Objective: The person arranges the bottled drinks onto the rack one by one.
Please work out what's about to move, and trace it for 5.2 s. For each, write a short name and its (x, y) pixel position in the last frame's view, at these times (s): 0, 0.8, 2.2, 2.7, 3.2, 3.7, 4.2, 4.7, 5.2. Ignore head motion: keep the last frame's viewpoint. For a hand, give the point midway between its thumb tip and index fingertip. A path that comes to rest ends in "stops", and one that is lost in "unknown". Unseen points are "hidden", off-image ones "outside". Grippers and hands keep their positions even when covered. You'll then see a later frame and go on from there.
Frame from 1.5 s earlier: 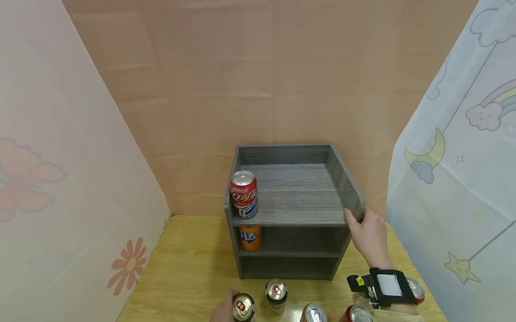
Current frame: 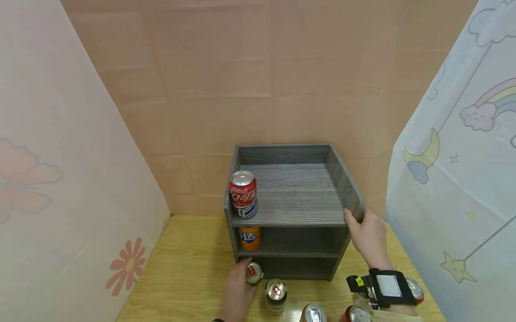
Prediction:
green can with gold lid: (253, 274) (255, 269) (257, 264) hidden hidden hidden hidden hidden (251, 265)
left hand: (255, 278) (257, 273) (259, 271) (262, 276) (259, 270) (259, 268) (262, 274) (267, 279) (279, 287)

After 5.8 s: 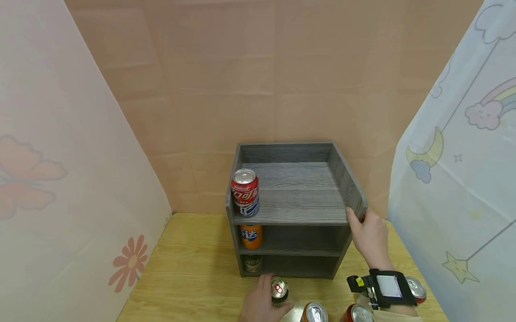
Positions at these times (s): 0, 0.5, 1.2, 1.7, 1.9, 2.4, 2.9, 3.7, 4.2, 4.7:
green can with gold lid: (279, 292) (278, 291) (278, 290) (276, 279) (276, 276) (277, 271) (277, 265) stops
left hand: (287, 293) (284, 295) (284, 294) (283, 283) (282, 280) (279, 275) (279, 269) (282, 262) stops

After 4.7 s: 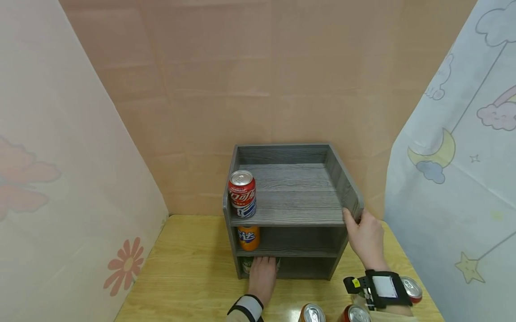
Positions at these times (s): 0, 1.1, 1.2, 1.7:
left hand: (278, 266) (267, 261) (261, 254) unknown

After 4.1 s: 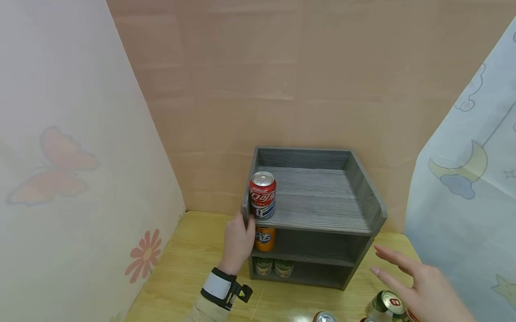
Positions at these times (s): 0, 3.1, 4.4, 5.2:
orange Fanta can: (324, 318) (319, 316) (325, 265) (307, 249)
right hand: (381, 262) (327, 316) (333, 263) (312, 250)

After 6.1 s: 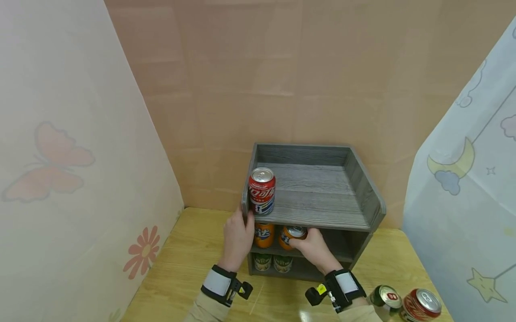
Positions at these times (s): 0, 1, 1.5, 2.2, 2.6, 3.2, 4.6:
right hand: (296, 232) (288, 230) (288, 226) (289, 228) (289, 229) (290, 228) (355, 263)

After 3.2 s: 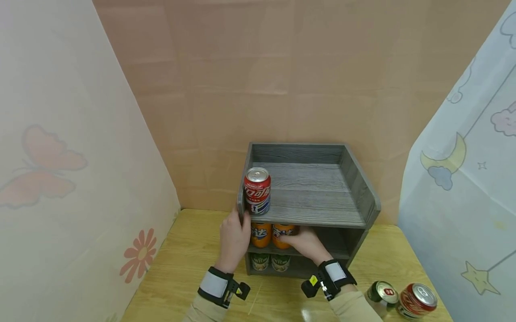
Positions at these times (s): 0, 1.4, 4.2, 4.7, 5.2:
red cola can with yellow print: hidden (364, 317) (366, 316) (364, 314) (361, 300)
right hand: (286, 227) (351, 260) outside (378, 317) (374, 303)

